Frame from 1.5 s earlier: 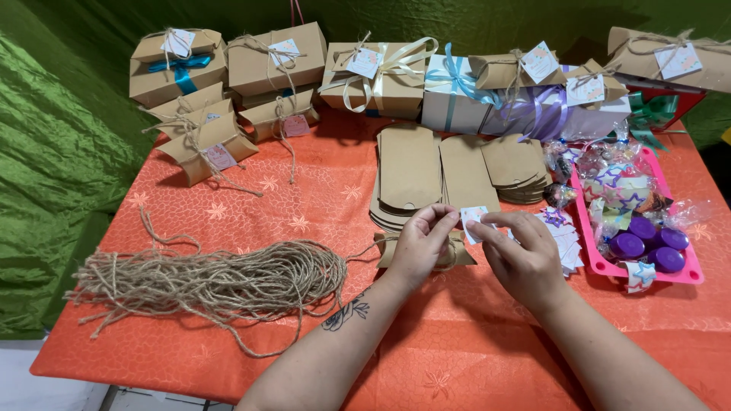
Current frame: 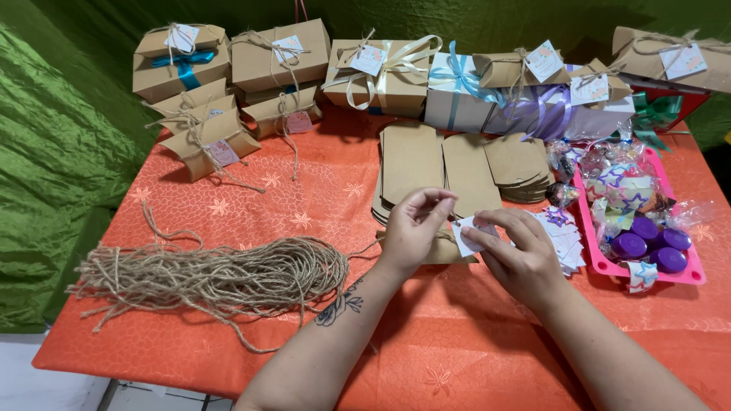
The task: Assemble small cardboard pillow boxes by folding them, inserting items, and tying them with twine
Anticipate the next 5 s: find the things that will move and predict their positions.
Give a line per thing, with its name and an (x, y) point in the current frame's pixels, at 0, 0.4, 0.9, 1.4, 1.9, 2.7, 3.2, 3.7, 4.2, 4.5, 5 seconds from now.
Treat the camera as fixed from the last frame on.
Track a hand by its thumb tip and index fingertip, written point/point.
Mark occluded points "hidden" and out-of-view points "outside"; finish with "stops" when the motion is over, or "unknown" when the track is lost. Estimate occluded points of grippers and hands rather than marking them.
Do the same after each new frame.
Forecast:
small white gift tag: (469, 236) (473, 238) (455, 249) (453, 248) (441, 242) (450, 245) (453, 246) (450, 244) (446, 252) (444, 253) (438, 246)
piece of jute twine: (449, 228) (429, 231) (418, 233) (412, 235) (416, 236) (420, 241) (422, 240) (422, 243) (423, 248) stops
left hand: (453, 202)/(454, 195) (386, 160)/(388, 158) (349, 156)/(352, 153) (376, 233)/(376, 232) (389, 239)/(387, 237) (394, 242)/(390, 240) (398, 238)/(386, 240) (396, 245)/(379, 248) (400, 250)/(384, 253) stops
right hand: (484, 231)/(466, 232) (484, 238)/(472, 235) (468, 253)/(461, 253) (475, 243)/(459, 239) (455, 227)/(448, 223) (459, 243)/(461, 242) (457, 235)/(456, 237) (461, 239)/(462, 236) (452, 247)/(453, 243) (449, 246)/(459, 251) (447, 221)/(451, 233)

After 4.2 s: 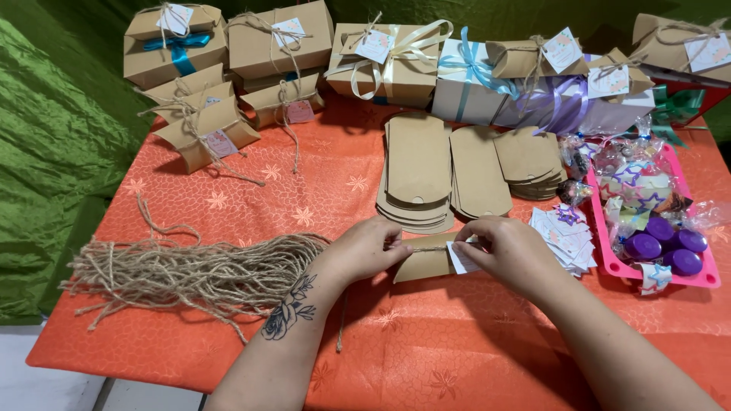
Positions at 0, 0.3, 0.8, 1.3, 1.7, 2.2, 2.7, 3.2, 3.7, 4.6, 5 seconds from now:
small white gift tag: (460, 258) (458, 259) (453, 254) (452, 267) (454, 273) stops
left hand: (407, 250)/(389, 252) (407, 248)/(388, 249) (408, 251)/(392, 249) (412, 258)/(394, 254) (413, 256)/(405, 251) (429, 229)/(425, 220) (435, 251)/(434, 242) (433, 244)/(437, 237) (429, 239)/(432, 239) (419, 249)/(425, 246) (415, 251)/(423, 246)
right hand: (461, 247)/(462, 243) (458, 246)/(468, 252) (457, 221)/(461, 233) (448, 229)/(446, 243) (437, 249)/(433, 249) (430, 252)/(426, 252) (438, 241)/(433, 240) (447, 243)/(449, 227) (443, 247)/(439, 242) (464, 268)/(473, 268) (466, 272)/(476, 268)

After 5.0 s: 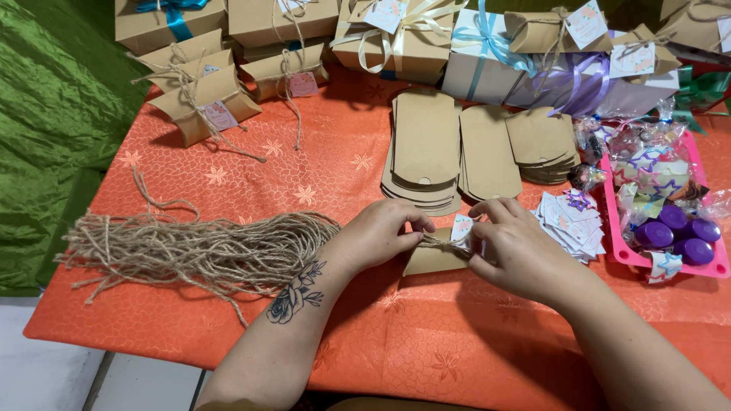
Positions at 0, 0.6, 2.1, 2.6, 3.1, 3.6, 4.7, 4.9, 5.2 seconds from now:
medium kraft pillow box: (442, 255) (439, 255) (337, 130) (297, 88) (289, 89) stops
small white gift tag: (463, 231) (463, 231) (359, 130) (319, 91) (310, 93) (319, 99) (312, 90) stops
piece of jute twine: (442, 244) (437, 247) (322, 137) (295, 99) (289, 101) (312, 115) (273, 91) stops
left hand: (420, 235)/(429, 229) (416, 232)/(422, 226) (320, 164)/(309, 126) (286, 113)/(276, 80) (280, 112)/(266, 74) (306, 95)/(314, 88) (460, 246)/(470, 227) (455, 244)/(468, 226) (450, 240)/(462, 229)
right hand: (472, 257)/(483, 253) (473, 274)/(494, 275) (468, 247)/(475, 242) (469, 248)/(472, 239) (469, 249)/(474, 242) (468, 248)/(475, 242) (527, 183)/(532, 144) (541, 177)/(537, 139) (549, 168)/(535, 155)

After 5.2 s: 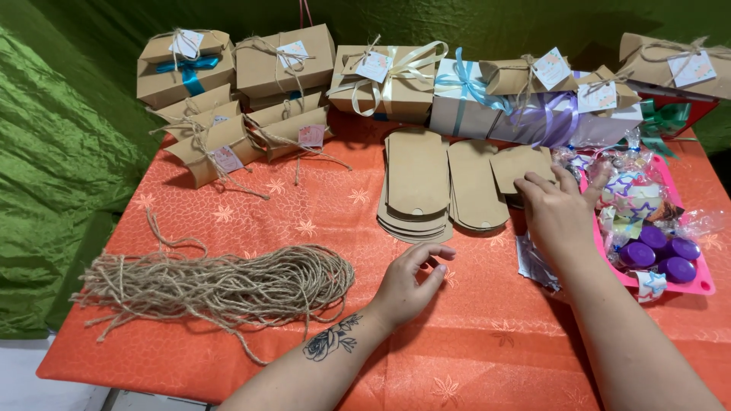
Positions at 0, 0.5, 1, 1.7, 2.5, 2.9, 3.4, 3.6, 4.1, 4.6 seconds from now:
small kraft pillow box: (521, 168) (432, 222) (410, 238) (424, 241) (435, 260) (442, 256) (438, 257) (432, 255) (449, 268) (412, 242)
left hand: (442, 267)/(452, 255) (418, 245)/(422, 214) (411, 238)/(415, 210) (444, 267)/(414, 209) (430, 256)/(448, 235) (443, 265)/(452, 237) (454, 273)/(444, 229) (452, 271)/(436, 228) (461, 292)/(447, 234) (412, 242)/(417, 223)
right hand: (532, 195)/(519, 184) (468, 234)/(456, 226) (434, 265)/(423, 260) (446, 249)/(442, 234) (448, 238)/(453, 226) (454, 248)/(454, 250) (448, 266)/(459, 263) (449, 256)/(454, 263) (450, 239)/(437, 258) (433, 264)/(436, 221)

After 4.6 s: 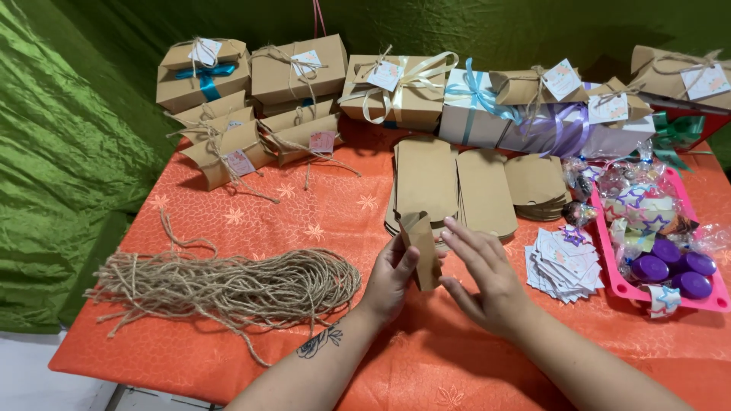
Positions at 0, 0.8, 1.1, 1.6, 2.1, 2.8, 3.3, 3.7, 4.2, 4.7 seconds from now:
small kraft pillow box: (420, 250) (431, 259) (432, 262) (434, 272) (449, 264) (424, 270) (465, 253) (432, 264) (444, 273) (442, 274)
left hand: (421, 249)/(426, 231) (429, 265)/(439, 234) (431, 268)/(442, 233) (427, 269)/(453, 252) (415, 252)/(447, 238) (411, 244)/(434, 227) (459, 305)/(439, 224) (449, 271)/(446, 245) (454, 301)/(447, 247) (461, 307)/(443, 249)
right hand: (441, 272)/(445, 230) (431, 286)/(438, 237) (430, 289)/(434, 242) (449, 273)/(447, 246) (476, 237)/(463, 248) (426, 304)/(432, 235) (460, 257)/(457, 221) (518, 237)/(519, 231) (581, 234)/(581, 231) (590, 234)/(582, 233)

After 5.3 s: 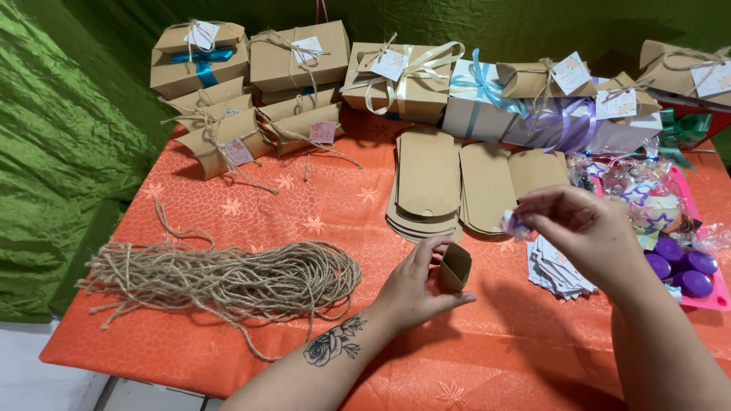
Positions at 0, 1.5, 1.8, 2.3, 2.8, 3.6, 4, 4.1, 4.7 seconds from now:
small kraft pillow box: (455, 268) (448, 246) (444, 250) (446, 248) (440, 250) (451, 230) (428, 245) (430, 246) (434, 248)
left hand: (471, 301)/(452, 243) (435, 242)/(421, 251) (439, 246)/(421, 258) (431, 251)/(427, 245) (426, 239)/(438, 236) (435, 248)/(417, 213) (449, 262)/(434, 213) (448, 267)/(434, 212) (452, 271)/(430, 213)
right hand: (529, 220)/(523, 205) (455, 243)/(442, 221) (454, 247)/(444, 231) (460, 248)/(444, 230) (456, 236)/(445, 226) (476, 226)/(475, 217) (454, 242)/(450, 238) (453, 245)/(449, 241) (443, 276)/(451, 213)

